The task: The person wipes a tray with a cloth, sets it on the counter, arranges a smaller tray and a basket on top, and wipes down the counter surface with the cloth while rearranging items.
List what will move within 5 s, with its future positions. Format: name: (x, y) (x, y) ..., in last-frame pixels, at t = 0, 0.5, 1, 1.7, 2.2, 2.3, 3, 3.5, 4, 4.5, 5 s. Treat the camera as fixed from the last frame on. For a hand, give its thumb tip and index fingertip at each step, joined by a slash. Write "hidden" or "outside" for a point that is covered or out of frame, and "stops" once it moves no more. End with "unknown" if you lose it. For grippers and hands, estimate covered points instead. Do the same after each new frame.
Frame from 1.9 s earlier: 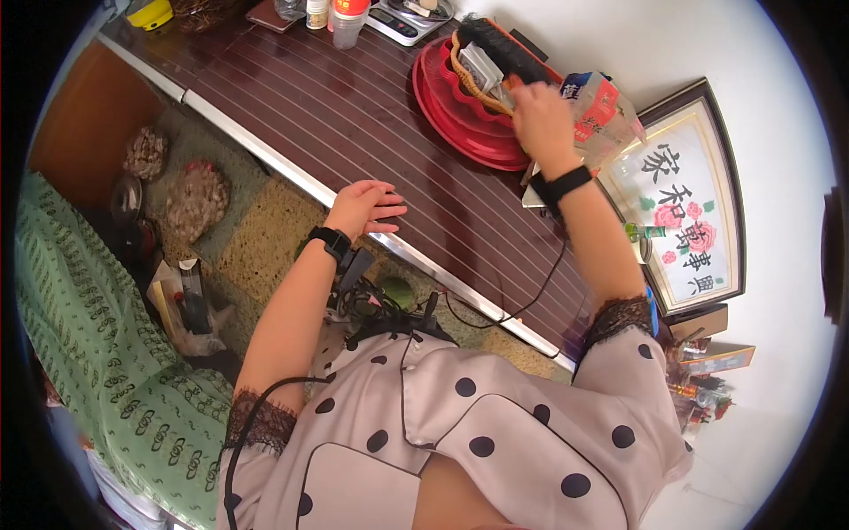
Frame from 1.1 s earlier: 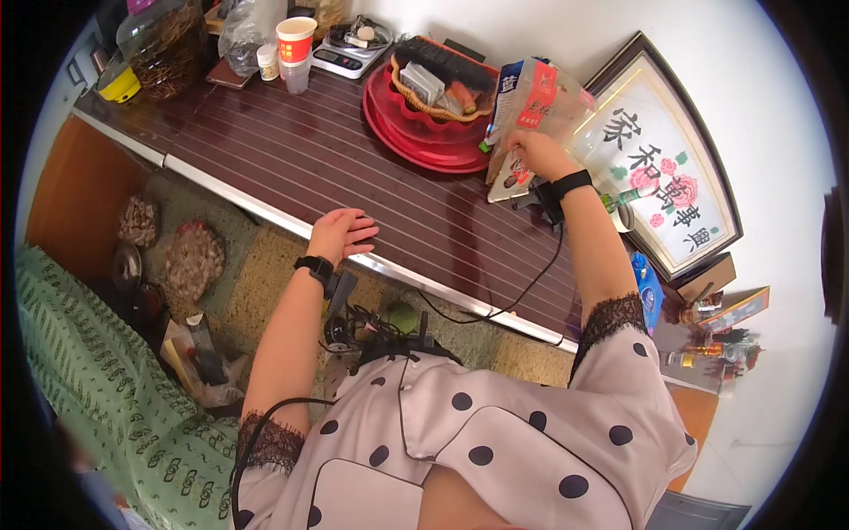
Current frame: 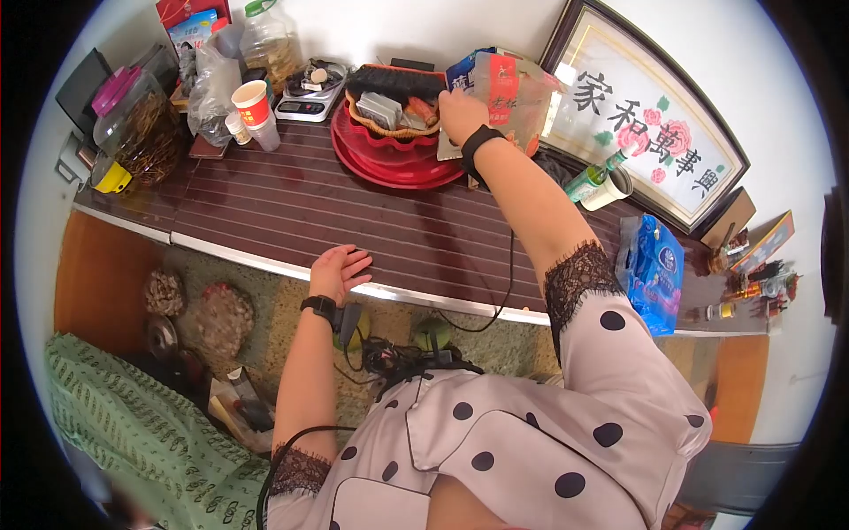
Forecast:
right hand: (447, 106)/(448, 107) (446, 114)/(449, 113) (436, 166)/(439, 168) (446, 161)/(450, 164) (441, 166)/(446, 169) (442, 166)/(447, 170) (441, 157)/(444, 160) (444, 166)/(447, 168) (453, 165)/(462, 156) (452, 171)/(456, 174) (445, 161)/(450, 164)

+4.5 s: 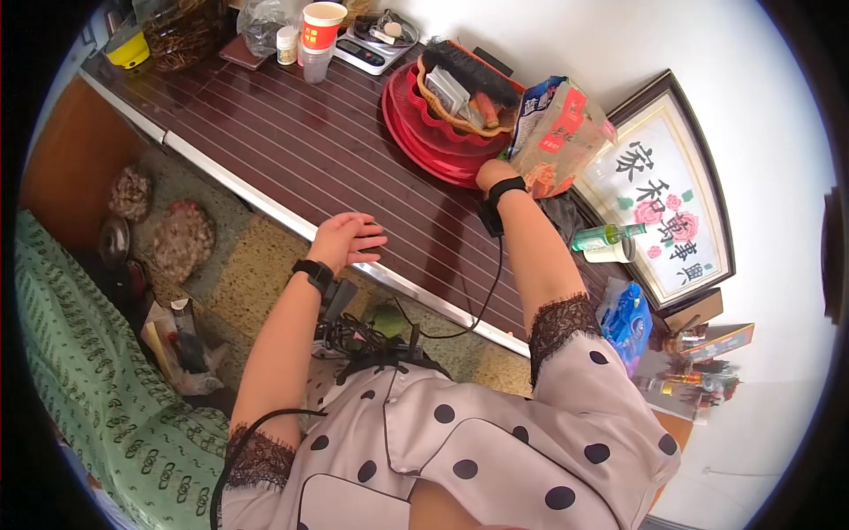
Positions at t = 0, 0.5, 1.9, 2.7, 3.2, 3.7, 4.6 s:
blue tissue pack with clear plastic: (626, 322) (626, 322) (640, 342) (617, 373) (565, 336) (554, 331) (561, 43)
left hand: (360, 218)/(370, 219) (361, 218)/(370, 218) (358, 213)/(361, 212) (398, 226)/(397, 216) (478, 358)/(515, 315) (478, 355)/(528, 319) (484, 35)/outside
right hand: (484, 178)/(486, 182) (482, 166)/(483, 170) (601, 360)/(627, 339) (625, 375)/(619, 363) (499, 368)/(498, 349) (564, 355)/(572, 348) (549, 329)/(555, 323)

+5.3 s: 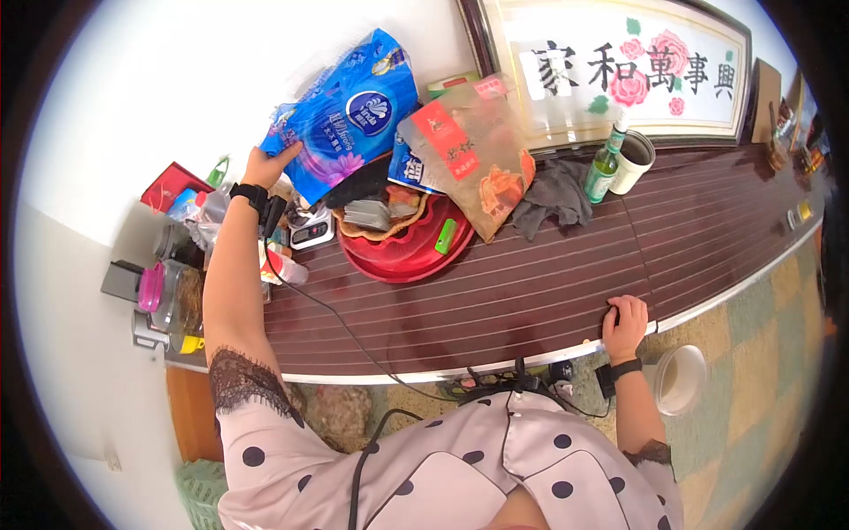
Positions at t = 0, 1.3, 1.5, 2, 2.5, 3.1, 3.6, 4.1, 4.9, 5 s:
gray cloth: (553, 196) (553, 196) (546, 196) (536, 264) (629, 265) (664, 180) (759, 288) (735, 263) (651, 293) (691, 268)
left hand: (298, 144)/(292, 136) (350, 308)/(306, 268) (367, 397)/(323, 365) (408, 413)/(379, 382) (467, 364)/(446, 341) (467, 350)/(454, 333) (464, 353)/(453, 335) stops
right hand: (617, 308)/(616, 300) (544, 250)/(555, 208) (519, 214)/(551, 174) (508, 304)/(512, 273) (627, 300)/(617, 272) (653, 194)/(658, 169) (751, 295)/(756, 291) (759, 254)/(760, 249) (658, 326)/(656, 310) (695, 293)/(695, 277)

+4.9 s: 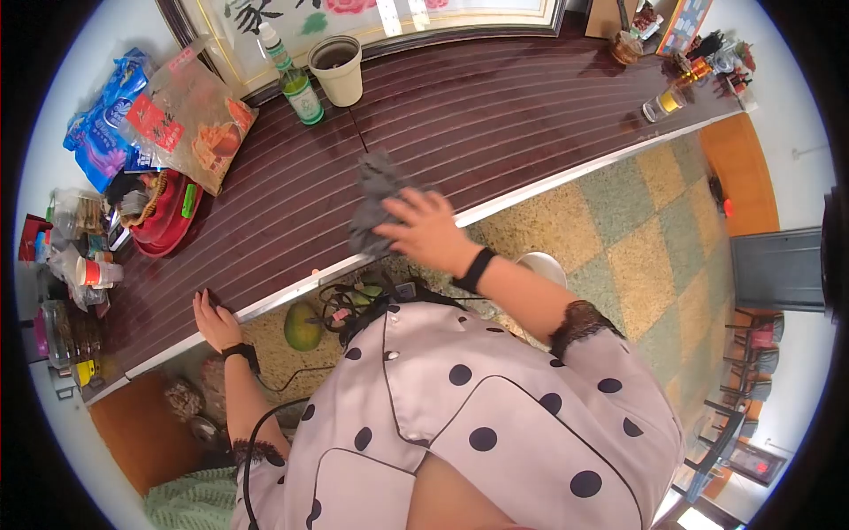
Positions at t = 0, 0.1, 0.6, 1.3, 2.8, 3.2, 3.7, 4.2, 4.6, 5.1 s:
gray cloth: (379, 205) (448, 167) (525, 87) (472, 74) (334, 205) stops
cream plastic cup: (338, 70) (338, 70) (338, 70) (338, 70) (348, 99) (300, 144) (119, 76) (124, 49) (143, 52) (144, 52)
left hand: (214, 306)/(203, 290) (214, 306)/(203, 290) (214, 304)/(202, 288) (213, 307)/(201, 289) (215, 313)/(198, 296) (217, 316)/(196, 297) (203, 321)/(187, 301) stops
right hand: (399, 242)/(386, 223) (458, 195)/(452, 176) (498, 79)/(503, 74) (450, 71)/(452, 65) (345, 103)/(329, 44) (306, 156)/(272, 96) (107, 88)/(99, 37) unknown

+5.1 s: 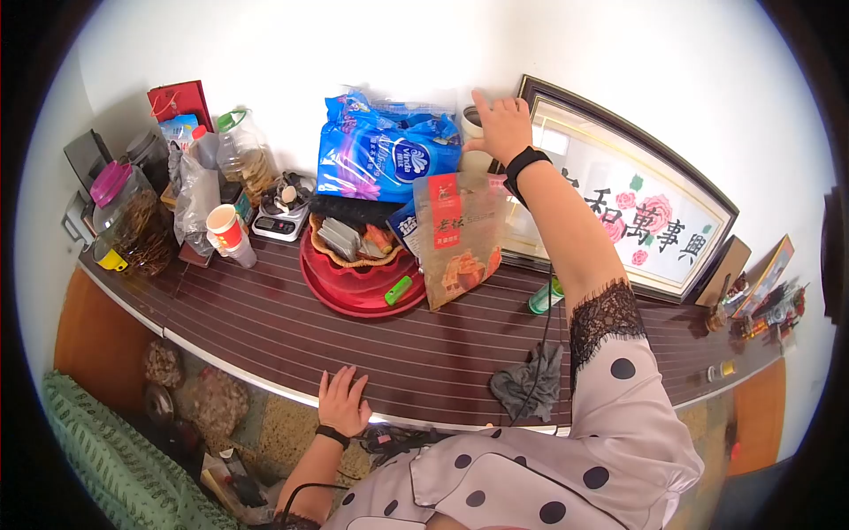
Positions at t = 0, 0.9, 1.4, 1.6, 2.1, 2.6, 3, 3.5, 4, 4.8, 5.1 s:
green spray bottle: (545, 297) (545, 297) (555, 290) (539, 275) (498, 269) (504, 275) (474, 310) stops
large snack bag with red label: (460, 236) (460, 236) (460, 236) (460, 236) (460, 236) (460, 236) (453, 247) (452, 246) (439, 237) (362, 257) (360, 261)
right hand: (467, 143)/(478, 92) (600, 207)/(610, 181) (571, 264)/(574, 256) (555, 249)/(559, 241) (505, 239)/(514, 233) (514, 252)/(528, 237) (464, 215)/(453, 185) (462, 209)/(449, 202) (453, 202)/(441, 193) (358, 227)/(351, 225) (352, 232)/(349, 230)

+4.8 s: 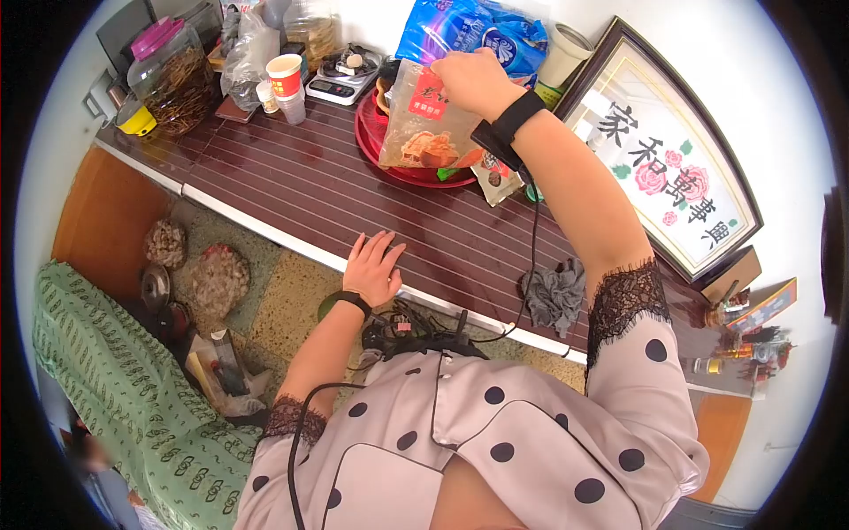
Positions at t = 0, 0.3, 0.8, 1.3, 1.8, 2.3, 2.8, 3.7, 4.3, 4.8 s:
green spray bottle: (535, 191) (535, 191) (535, 191) (535, 191) (535, 191) (535, 191) (535, 191) (535, 191) (553, 154) (536, 133)
large snack bag with red label: (431, 122) (427, 127) (439, 127) (446, 113) stops
small beige snack packet: (497, 179) (497, 179) (497, 179) (497, 179) (504, 161) (502, 156) (521, 130) (514, 127) stops
right hand: (450, 81)/(441, 79) (441, 85)/(436, 84) (449, 75)/(443, 71) (480, 73)/(489, 28) (504, 153)/(518, 137) (509, 157)/(517, 155) (535, 133)/(537, 135) (512, 158)/(534, 142) (539, 147)/(555, 145) (525, 125)/(544, 123)

